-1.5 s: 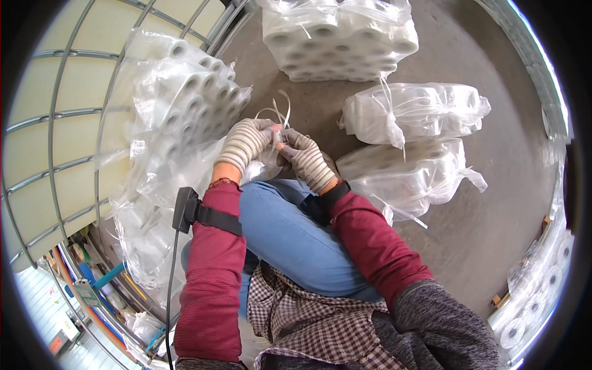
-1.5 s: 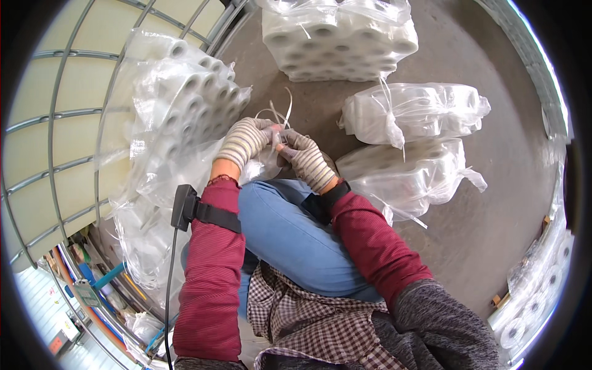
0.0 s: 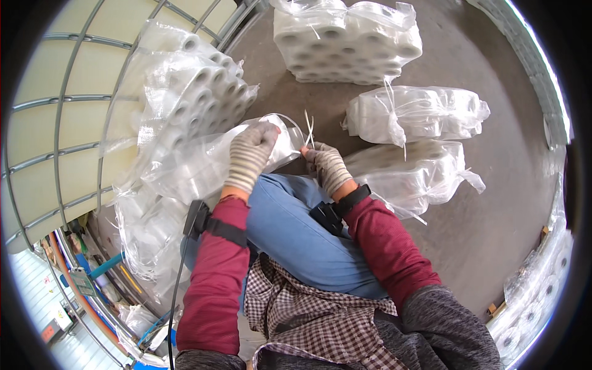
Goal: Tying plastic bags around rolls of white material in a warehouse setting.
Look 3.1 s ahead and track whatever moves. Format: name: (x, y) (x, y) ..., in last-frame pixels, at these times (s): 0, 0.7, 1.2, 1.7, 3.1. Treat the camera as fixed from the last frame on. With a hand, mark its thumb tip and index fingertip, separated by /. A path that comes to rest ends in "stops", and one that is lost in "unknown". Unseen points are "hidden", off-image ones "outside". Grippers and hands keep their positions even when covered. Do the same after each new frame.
white plastic tie strip: (304, 139) (276, 109) (276, 130) (292, 134) (282, 125)
clear plastic bag of white rolls: (218, 160) (214, 161) (212, 163) (212, 164) (200, 163)
left hand: (272, 138)/(266, 130) (266, 134)/(260, 131) (265, 136)/(261, 131) (260, 136)/(260, 135) (234, 145)/(237, 152)
right hand: (301, 147)/(300, 146) (271, 119)/(269, 117) (274, 137)/(276, 138) (292, 142)/(298, 142) (282, 135)/(287, 138)

